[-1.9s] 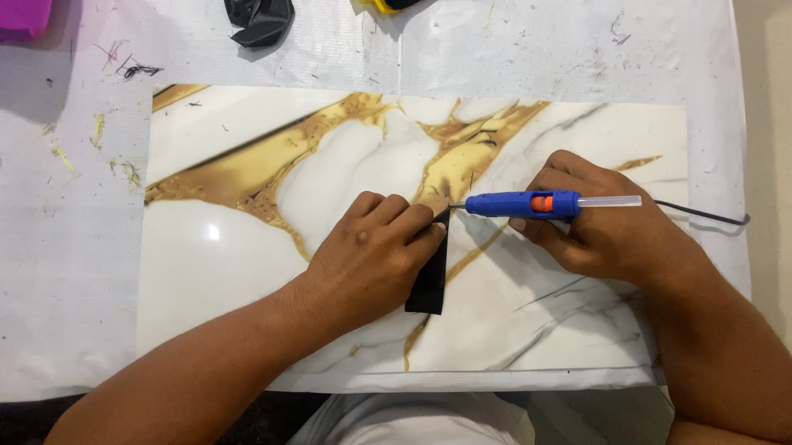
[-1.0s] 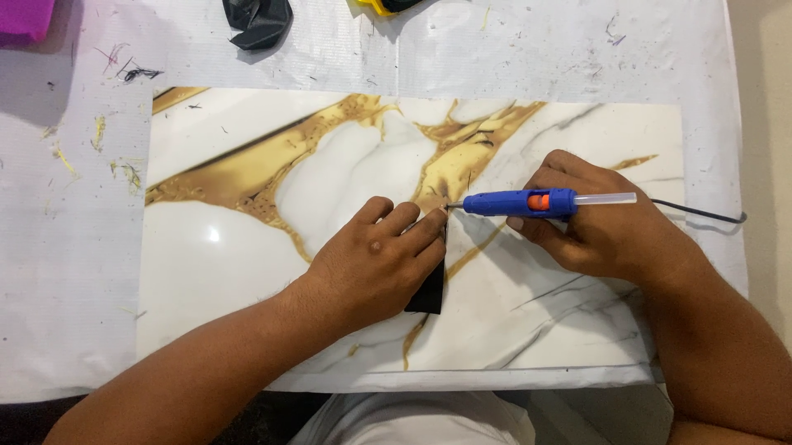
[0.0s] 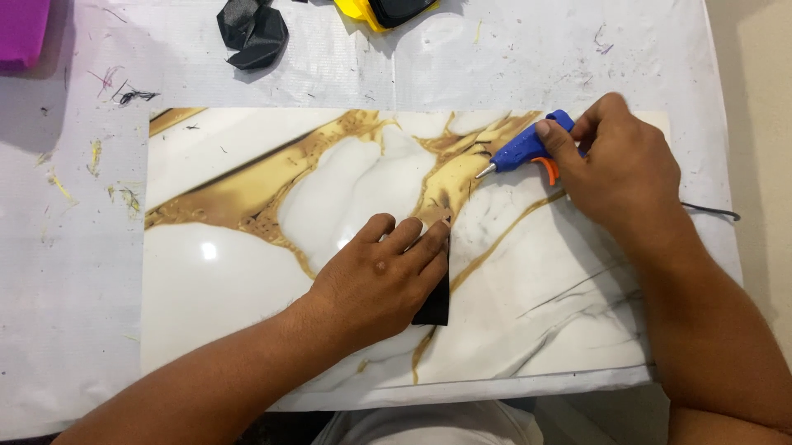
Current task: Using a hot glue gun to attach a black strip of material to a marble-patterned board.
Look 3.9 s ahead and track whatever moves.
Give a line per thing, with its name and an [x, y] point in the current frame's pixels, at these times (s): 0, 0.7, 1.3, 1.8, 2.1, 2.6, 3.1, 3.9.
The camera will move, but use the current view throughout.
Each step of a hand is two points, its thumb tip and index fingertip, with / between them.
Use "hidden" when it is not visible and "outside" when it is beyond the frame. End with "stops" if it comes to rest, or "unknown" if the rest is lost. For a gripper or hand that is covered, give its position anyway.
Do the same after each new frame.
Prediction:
left hand: [421, 264]/[438, 247] [424, 261]/[442, 240] [422, 267]/[439, 236] [426, 273]/[437, 248] [421, 274]/[437, 245] [428, 276]/[445, 246] [423, 284]/[444, 248] [421, 286]/[439, 255]
right hand: [544, 122]/[582, 140] [472, 219]/[450, 218] [468, 219]/[452, 217] [483, 202]/[451, 219] [479, 202]/[455, 222] [482, 204]/[455, 221] [486, 203]/[458, 222] [481, 202]/[462, 223]

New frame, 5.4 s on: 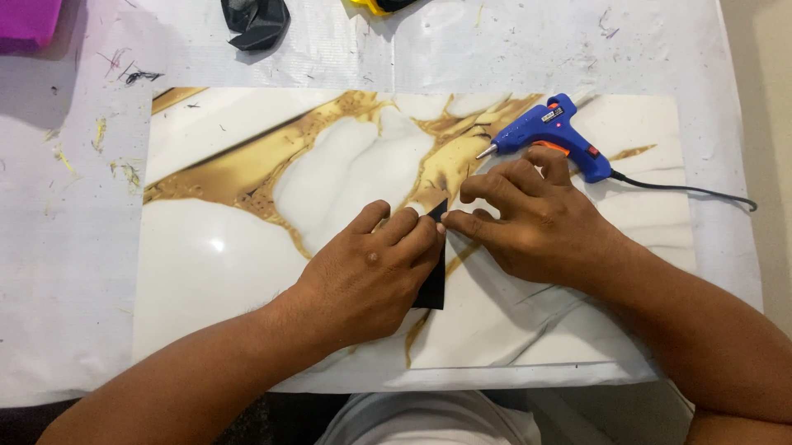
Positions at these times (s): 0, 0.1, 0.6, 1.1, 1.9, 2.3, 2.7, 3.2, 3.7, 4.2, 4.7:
left hand: [418, 265]/[442, 225] [421, 258]/[437, 226] [429, 247]/[422, 241] [406, 250]/[411, 259] [420, 256]/[406, 261] [408, 226]/[415, 213] [427, 235]/[435, 224] [418, 229]/[421, 235] [412, 230]/[417, 237] [419, 232]/[424, 232] [420, 230]/[423, 221]
right hand: [480, 200]/[450, 215] [481, 196]/[451, 217] [477, 207]/[455, 220] [479, 210]/[448, 231] [486, 213]/[460, 204] [494, 192]/[503, 193] [471, 231]/[450, 227] [470, 226]/[447, 224] [476, 224]/[452, 222] [482, 222]/[466, 224] [480, 220]/[468, 215]

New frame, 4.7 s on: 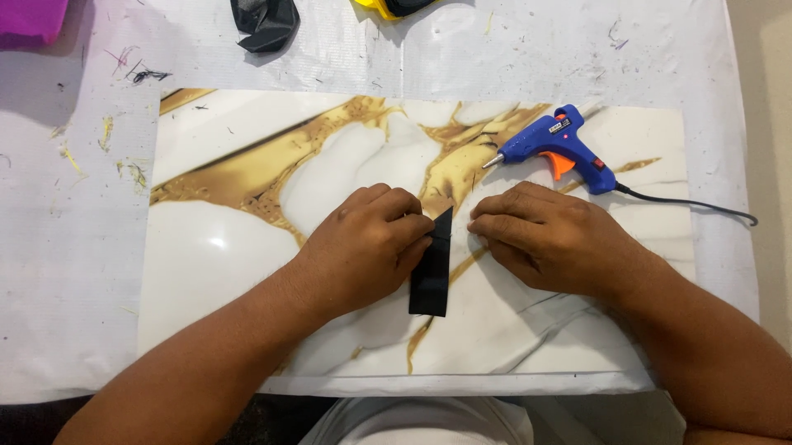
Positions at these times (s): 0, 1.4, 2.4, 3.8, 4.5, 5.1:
black ribbon strip: [432, 266] [465, 259] [452, 263] stops
left hand: [424, 238]/[427, 229] [461, 245]/[452, 245] [445, 236]/[453, 181] stops
right hand: [484, 231]/[472, 226] [477, 234]/[477, 240] [484, 224]/[482, 235] [480, 225]/[473, 226] [487, 215]/[485, 228] [470, 231]/[473, 242]

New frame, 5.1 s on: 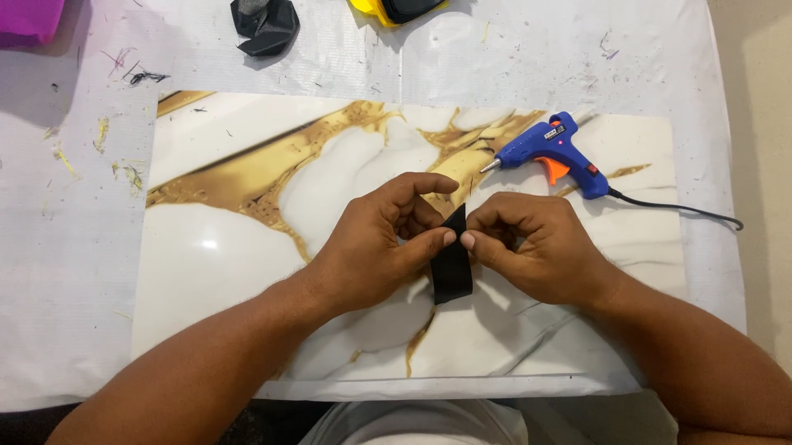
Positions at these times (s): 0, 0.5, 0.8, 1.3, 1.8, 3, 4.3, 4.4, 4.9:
blue hot glue gun: [549, 142] [549, 142] [549, 142] [549, 142] [553, 141] [529, 212] stops
black ribbon strip: [452, 261] [451, 261] [450, 261] [439, 250] [442, 252] [440, 259] stops
left hand: [447, 236]/[454, 187] [446, 236]/[454, 189] [441, 234]/[451, 188] [431, 222]/[428, 201] [426, 253]/[429, 226] [429, 254]/[434, 229] [415, 242]/[437, 230] stops
right hand: [469, 233]/[471, 243] [478, 222]/[476, 233] [532, 189]/[525, 213] [542, 167]/[581, 142] [551, 167]/[577, 148] [521, 239]/[549, 230] [523, 237]/[555, 230] [523, 240]/[539, 229] [522, 240]/[542, 225]

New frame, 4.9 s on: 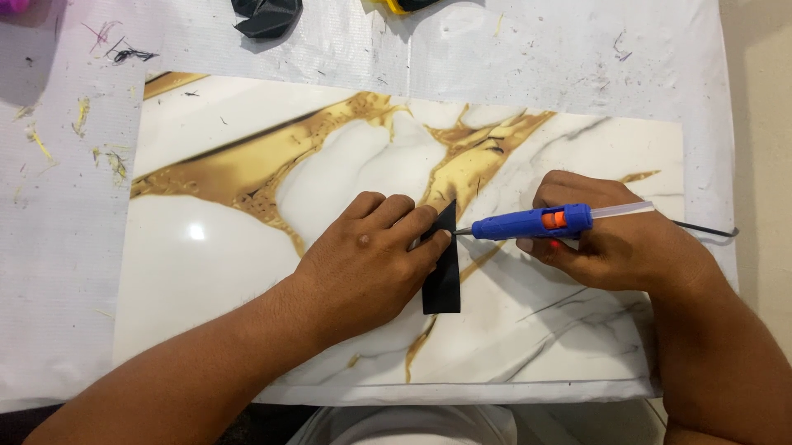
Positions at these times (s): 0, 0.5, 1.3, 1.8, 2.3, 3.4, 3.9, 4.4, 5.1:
blue hot glue gun: [537, 221] [537, 219] [538, 214] [536, 212] [536, 209] [578, 130] [551, 135] [568, 133] [568, 133]
right hand: [528, 247]/[548, 232] [528, 242]/[560, 237] [528, 238]/[552, 232] [527, 234]/[545, 226] [528, 233]/[547, 229] [594, 96]/[616, 124] [571, 123]/[584, 120] [477, 224]/[454, 190] [460, 219]/[458, 208]

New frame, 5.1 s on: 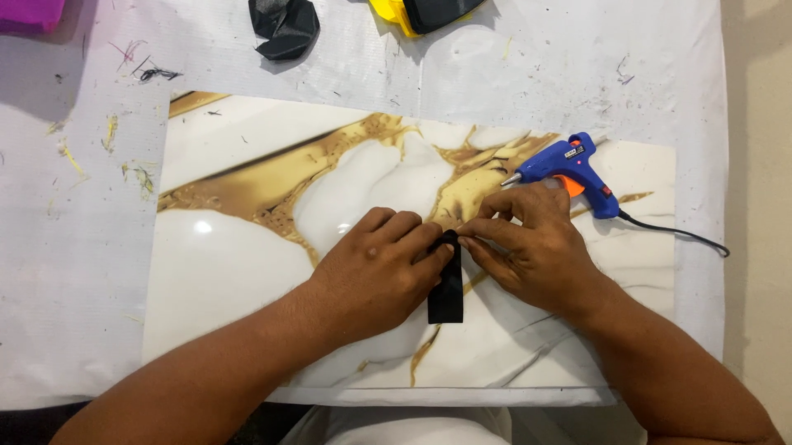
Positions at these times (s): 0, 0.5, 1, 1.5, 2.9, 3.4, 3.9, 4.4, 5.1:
left hand: [431, 255]/[444, 248] [443, 249]/[454, 233] [444, 250]/[449, 237] [442, 247]/[447, 238] [441, 247]/[446, 239] [442, 247]/[448, 238] [437, 252]/[446, 238] [428, 253]/[442, 239] [429, 266]/[441, 245]
right hand: [465, 236]/[463, 227] [462, 244]/[462, 240] [478, 238]/[466, 234] [470, 236]/[467, 229] [468, 257]/[463, 251] [470, 259]/[466, 250] [474, 259]/[464, 249] [478, 260]/[467, 251] [474, 266]/[464, 251]

